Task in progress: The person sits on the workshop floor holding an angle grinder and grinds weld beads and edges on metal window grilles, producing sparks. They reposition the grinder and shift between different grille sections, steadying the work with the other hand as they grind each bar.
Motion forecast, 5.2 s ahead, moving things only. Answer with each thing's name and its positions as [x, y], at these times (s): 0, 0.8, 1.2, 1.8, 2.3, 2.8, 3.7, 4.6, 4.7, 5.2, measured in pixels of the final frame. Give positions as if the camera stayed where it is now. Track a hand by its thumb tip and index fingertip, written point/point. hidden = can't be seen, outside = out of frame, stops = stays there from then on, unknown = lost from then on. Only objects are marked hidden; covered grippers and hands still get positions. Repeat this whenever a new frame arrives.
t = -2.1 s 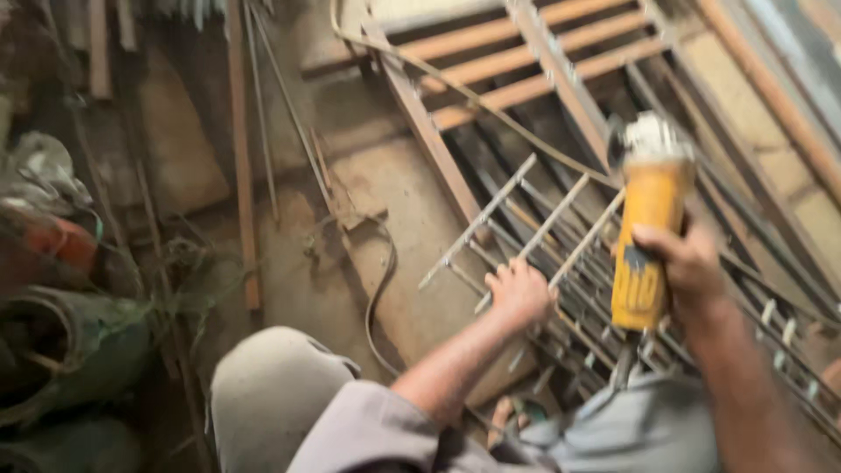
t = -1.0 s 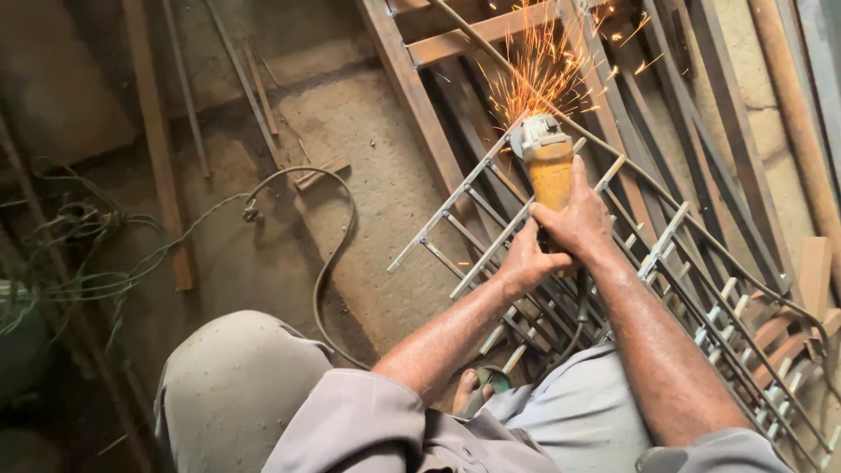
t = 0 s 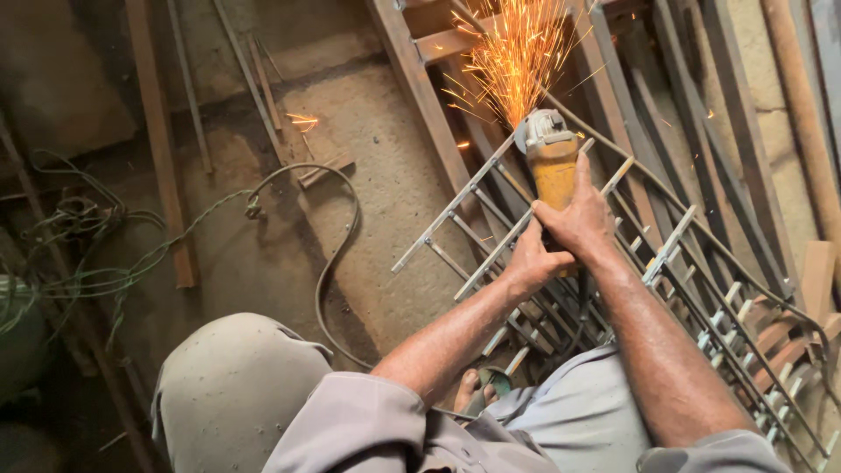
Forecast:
yellow angle grinder: [553, 171] [549, 168] [553, 169] [550, 170] [548, 171] [550, 171] [538, 189] stops
left hand: [574, 256]/[563, 215] [575, 255]/[562, 214] [577, 258]/[565, 210] [579, 261]/[563, 213] [579, 260]/[563, 215] [580, 257]/[567, 214] [588, 273]/[567, 226] [581, 273]/[560, 229] [582, 272]/[557, 229] [589, 277]/[571, 229]
right hand: [526, 198]/[588, 132] [522, 196]/[585, 128] [524, 196]/[587, 131] [525, 199]/[586, 135] [522, 203]/[581, 135] [523, 200]/[583, 133] [523, 227]/[569, 157] [523, 226]/[572, 156] [521, 228]/[565, 154] [525, 230]/[571, 161]

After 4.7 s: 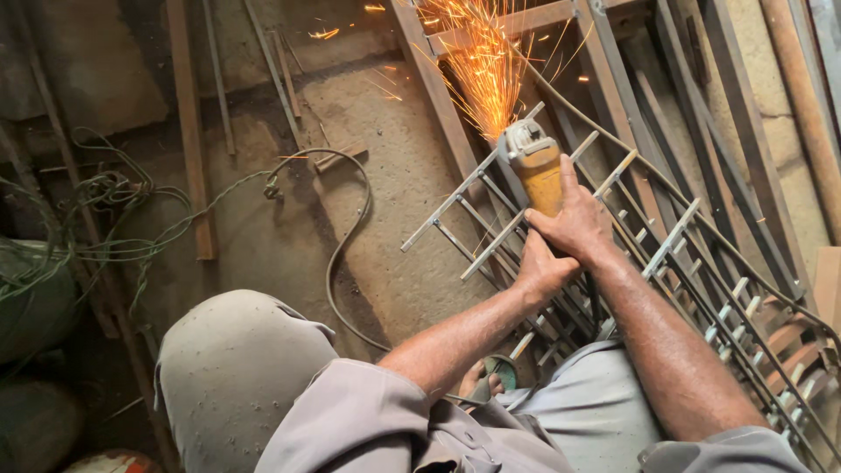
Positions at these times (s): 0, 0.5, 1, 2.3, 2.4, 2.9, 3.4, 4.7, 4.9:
yellow angle grinder: [540, 177] [544, 180] [538, 180] [530, 196] [527, 198] [515, 211] [514, 219] [496, 233] [490, 239]
left hand: [586, 256]/[561, 217] [592, 260]/[575, 216] [586, 259]/[567, 221] [589, 270]/[567, 245] [588, 271]/[566, 243] [588, 286]/[577, 271] [593, 293]/[582, 282] [592, 296]/[584, 283] [592, 303]/[582, 296]
right hand: [525, 213]/[568, 142] [529, 216]/[574, 149] [527, 218]/[567, 148] [526, 239]/[556, 167] [524, 240]/[550, 168] [521, 255]/[535, 179] [523, 264]/[533, 187] [513, 277]/[509, 200] [512, 284]/[499, 212]

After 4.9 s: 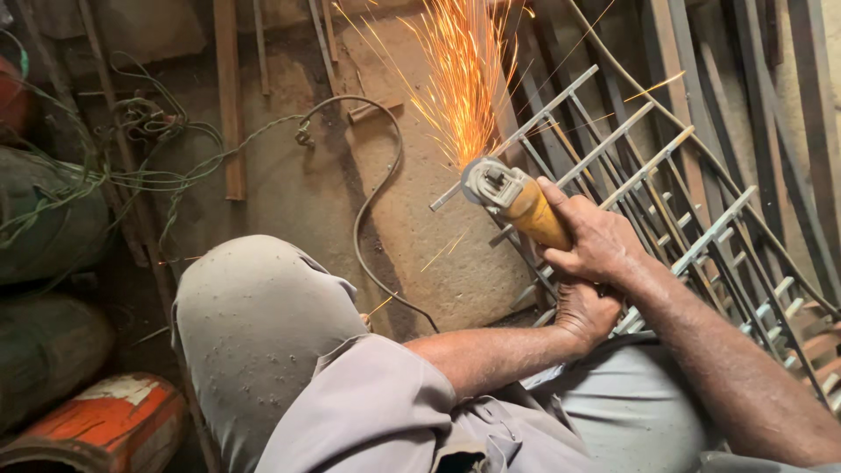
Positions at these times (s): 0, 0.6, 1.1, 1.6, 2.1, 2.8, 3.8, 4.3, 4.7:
yellow angle grinder: [527, 208] [539, 208] [546, 208] [526, 206] [510, 214] [528, 199] [590, 134] [592, 139] [555, 176]
left hand: [629, 284]/[617, 277] [620, 293]/[609, 290] [626, 290]/[605, 269] [623, 271]/[606, 244] [612, 273]/[597, 266] [623, 279]/[612, 262] [625, 227]/[609, 195] [628, 232]/[608, 186] [631, 263]/[618, 244]
right hand: [548, 255]/[543, 178] [556, 256]/[556, 176] [564, 259]/[566, 183] [544, 252]/[544, 174] [536, 261]/[525, 180] [547, 248]/[548, 168] [572, 170]/[631, 90] [569, 172]/[631, 92] [559, 223]/[582, 141]

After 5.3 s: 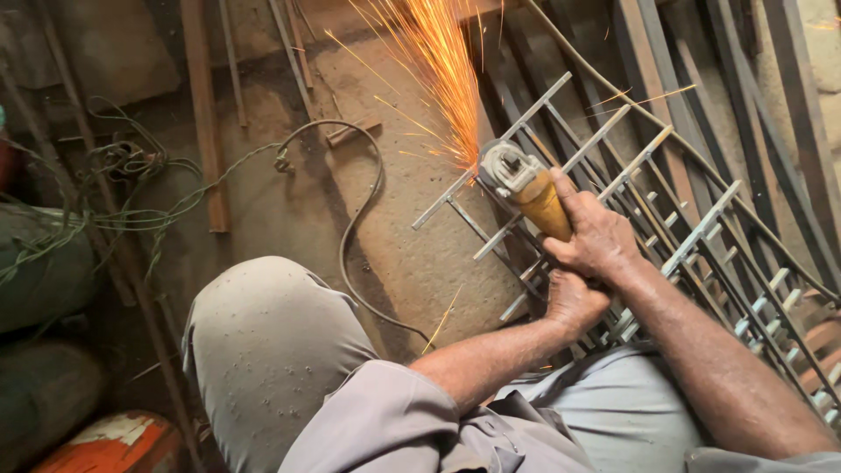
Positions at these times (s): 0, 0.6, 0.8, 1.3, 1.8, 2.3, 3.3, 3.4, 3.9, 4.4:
yellow angle grinder: [537, 197] [524, 196] [559, 157] [579, 138] [586, 139] [680, 190] [685, 213] [685, 208] [663, 215] [727, 234]
left hand: [616, 279]/[606, 273] [611, 277]/[602, 268] [615, 246]/[586, 217] [605, 234]/[584, 191] [606, 228]/[586, 181] [672, 300]/[648, 233] [682, 314]/[665, 259] [681, 311]/[671, 261] [674, 320]/[654, 255] [607, 318]/[619, 285]
right hand: [549, 243]/[558, 166] [540, 242]/[546, 162] [550, 197]/[591, 116] [555, 170]/[619, 91] [557, 157]/[631, 85] [650, 197]/[720, 142] [653, 218]/[739, 175] [652, 211]/[741, 167] [637, 226]/[712, 167] [746, 233]/[701, 223]

